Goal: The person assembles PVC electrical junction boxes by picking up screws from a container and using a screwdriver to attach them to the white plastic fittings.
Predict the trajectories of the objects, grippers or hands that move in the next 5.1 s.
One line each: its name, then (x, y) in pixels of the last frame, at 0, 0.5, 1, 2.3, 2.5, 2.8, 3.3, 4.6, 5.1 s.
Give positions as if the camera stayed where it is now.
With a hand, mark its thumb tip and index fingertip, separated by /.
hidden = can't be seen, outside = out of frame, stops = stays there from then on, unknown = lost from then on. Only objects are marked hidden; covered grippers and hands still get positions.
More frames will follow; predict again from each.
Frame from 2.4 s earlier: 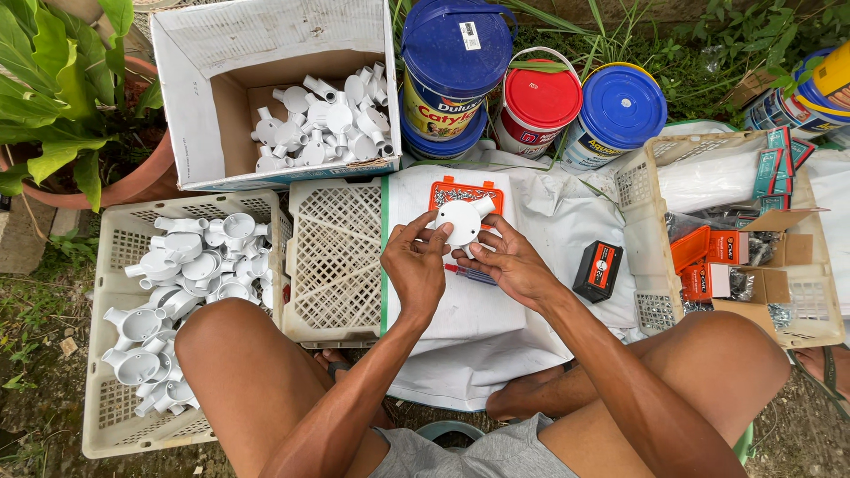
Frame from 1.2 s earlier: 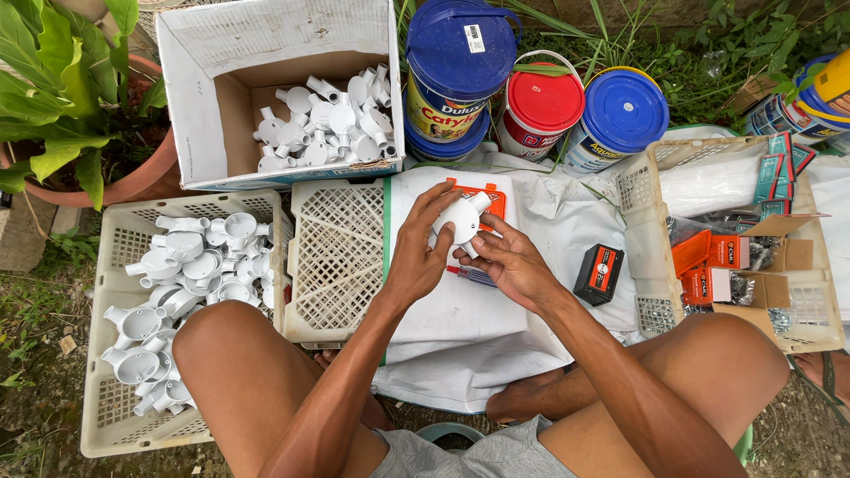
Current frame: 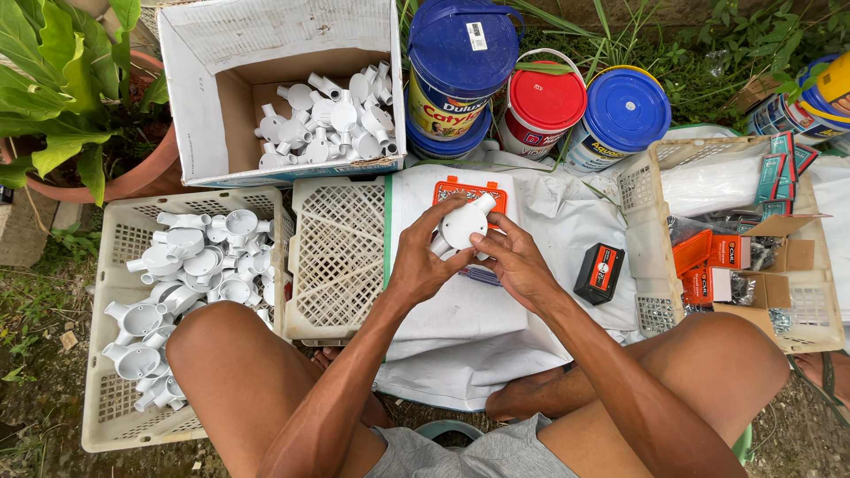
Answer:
white PVC junction box: (462, 226) (461, 225) (458, 224) (400, 239) (406, 238) (413, 235) (423, 220) (435, 220) (436, 223)
left hand: (477, 249)/(466, 199) (475, 252)/(460, 206) (474, 248)/(459, 206) (408, 240)/(395, 228) (417, 240)/(401, 228) (420, 237)/(407, 229) (439, 221)/(422, 213) (452, 227)/(437, 214) (453, 231)/(438, 215)
right hand: (473, 237)/(469, 219) (467, 236)/(467, 216) (466, 234)/(467, 216) (484, 210)/(484, 204) (482, 210)/(480, 205) (475, 195)/(475, 195) (446, 241)/(449, 229) (448, 247)/(449, 238) (449, 246)/(451, 243)

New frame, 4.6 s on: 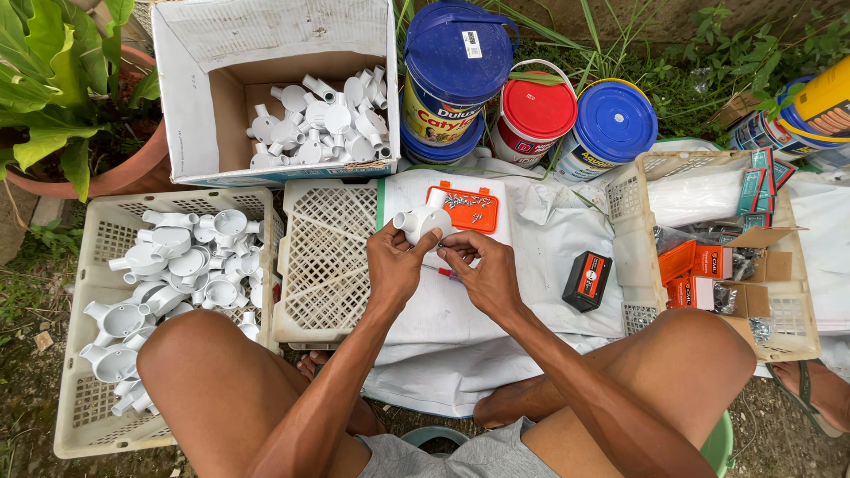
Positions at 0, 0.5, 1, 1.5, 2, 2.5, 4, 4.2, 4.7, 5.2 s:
white PVC junction box: (428, 224) (429, 227) (428, 229) (422, 225) (419, 226) (423, 229) (391, 217) (396, 215) (397, 219) (406, 225)
screwdriver with blue and red handle: (450, 274) (450, 274) (450, 274) (450, 274) (450, 274) (450, 274) (459, 251) (460, 250) (457, 252) (462, 262)
small silver screw: (440, 244) (442, 244) (444, 244) (436, 242) (434, 245) (436, 245) (410, 234) (410, 233) hidden hidden
left hand: (444, 231)/(429, 218) (446, 235)/(431, 220) (444, 237)/(429, 222) (438, 230)/(421, 221) (436, 229)/(419, 220) (439, 231)/(422, 223) (409, 222)/(388, 209) (412, 223)/(391, 208) (415, 229)/(394, 209) (422, 234)/(403, 212)
right hand: (440, 251)/(442, 242) (442, 250)/(443, 248) (444, 247)/(446, 254) (441, 247)/(438, 234) (440, 248)/(434, 242) (440, 246)/(437, 247) (472, 259)/(470, 259) (470, 257)/(469, 258) (470, 260)/(465, 247) (468, 263)/(466, 280)

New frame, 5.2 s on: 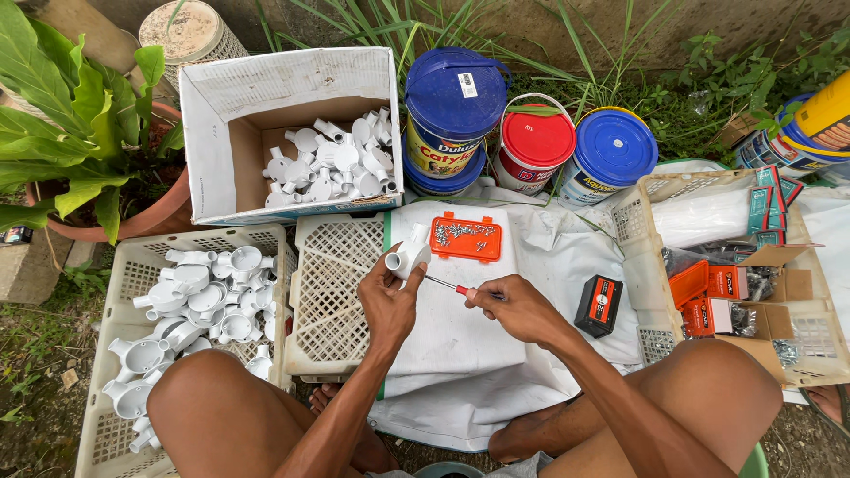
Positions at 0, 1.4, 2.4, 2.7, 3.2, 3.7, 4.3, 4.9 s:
white PVC junction box: (410, 256) (401, 253) (399, 249) (392, 250) (401, 253) stops
screwdriver with blue and red handle: (464, 291) (451, 292) (453, 285) (446, 281) (453, 290) (447, 295) (447, 284) (449, 291)
left hand: (426, 265)/(408, 244) (414, 265)/(397, 247) (414, 260)/(395, 240) (407, 258)/(390, 243) (414, 264)/(398, 243) stops
right hand: (472, 292)/(471, 308) (457, 294)/(448, 286) (454, 295)/(456, 271) (458, 290)/(446, 279) (456, 303)/(455, 273) (453, 301)/(442, 291) (458, 291)/(447, 280) (450, 295)/(449, 285)

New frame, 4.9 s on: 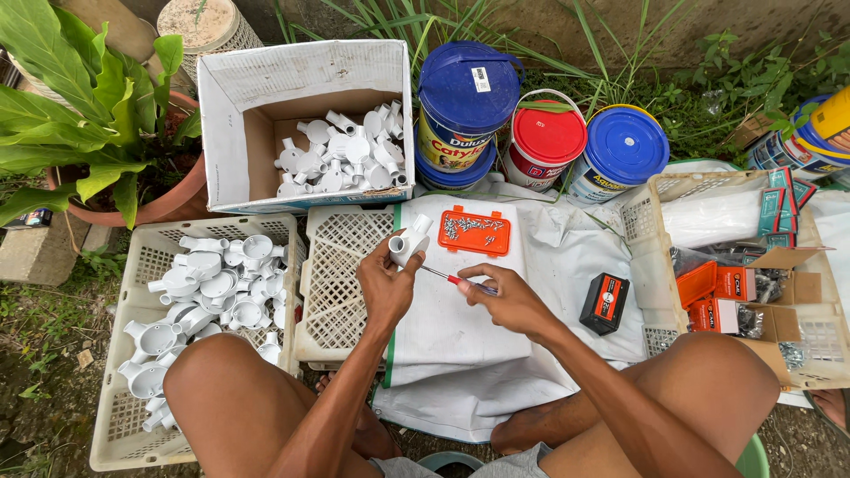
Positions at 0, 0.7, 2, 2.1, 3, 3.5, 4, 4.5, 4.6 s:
white PVC junction box: (410, 243) (413, 246) (407, 238) (407, 239) (407, 244) (404, 244) (435, 263) stops
left hand: (423, 255)/(407, 233) (425, 257)/(411, 241) (418, 250)/(405, 236) (419, 250)/(406, 236) (420, 251)/(405, 239) (415, 240)/(404, 243) (443, 265)/(431, 256) (449, 267)/(437, 253) (452, 269)/(441, 253)
right hand: (458, 284)/(458, 274) (461, 283)/(452, 282) (462, 283)/(449, 272) (460, 283)/(450, 273) (462, 280)/(454, 274) (467, 275)/(461, 268) (496, 242)/(493, 240) (464, 249)/(461, 237) (459, 253)/(454, 244)

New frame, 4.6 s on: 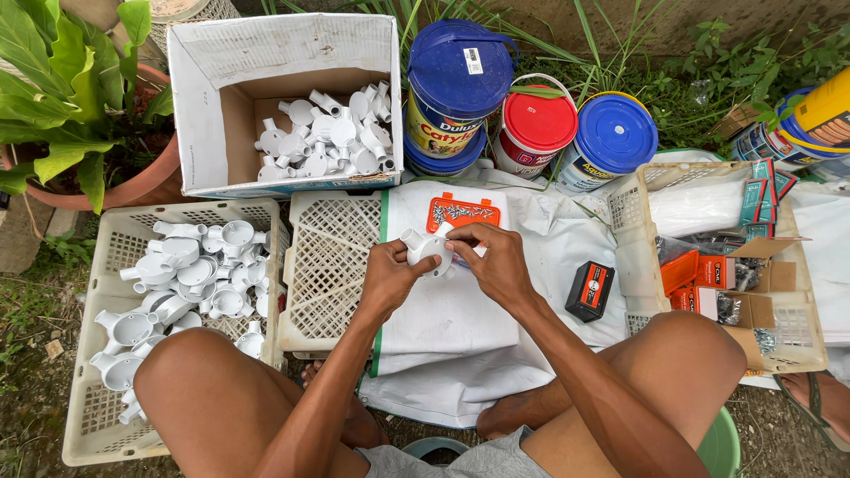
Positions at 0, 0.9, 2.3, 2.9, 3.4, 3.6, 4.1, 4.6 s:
screwdriver with blue and red handle: (461, 263) (461, 263) (461, 263) (461, 263) (461, 263) (468, 263) (472, 264) (484, 234)
left hand: (443, 258)/(431, 242) (454, 271)/(442, 247) (443, 273)/(429, 248) (445, 274)/(431, 252) (444, 254)/(428, 237) (442, 245)/(427, 235) (443, 240)/(431, 237) (436, 235)/(422, 232)
right hand: (450, 241)/(445, 233) (452, 246)/(446, 240) (447, 247)/(444, 247) (449, 247)/(454, 253) (476, 245)/(479, 251) (473, 277)/(475, 256) (477, 270)/(475, 264) (517, 242)/(507, 229)

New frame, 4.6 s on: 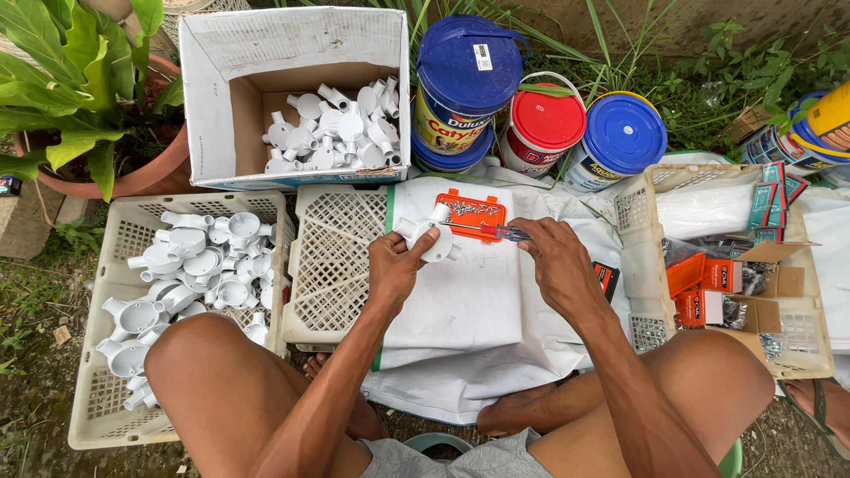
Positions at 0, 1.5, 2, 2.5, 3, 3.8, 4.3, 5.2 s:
white PVC junction box: (432, 238) (414, 232) (418, 236) (418, 245) (413, 244) (416, 244) (407, 240) (406, 238)
screwdriver with blue and red handle: (490, 230) (475, 245) (478, 245) (471, 261) (472, 256) (471, 270) (463, 259) (458, 266)
left hand: (441, 230)/(427, 228) (429, 236)/(408, 223) (434, 243)/(415, 227) (430, 254)/(413, 231) (430, 253)/(411, 236) (428, 255)/(412, 233) (422, 249)/(407, 230) (419, 249)/(406, 225)
right hand: (522, 240)/(512, 226) (503, 259)/(498, 248) (494, 261)/(496, 239) (481, 261)/(486, 285) (479, 266)/(480, 254) (471, 261)/(471, 294) (467, 265)/(472, 266) (465, 264)/(458, 282)

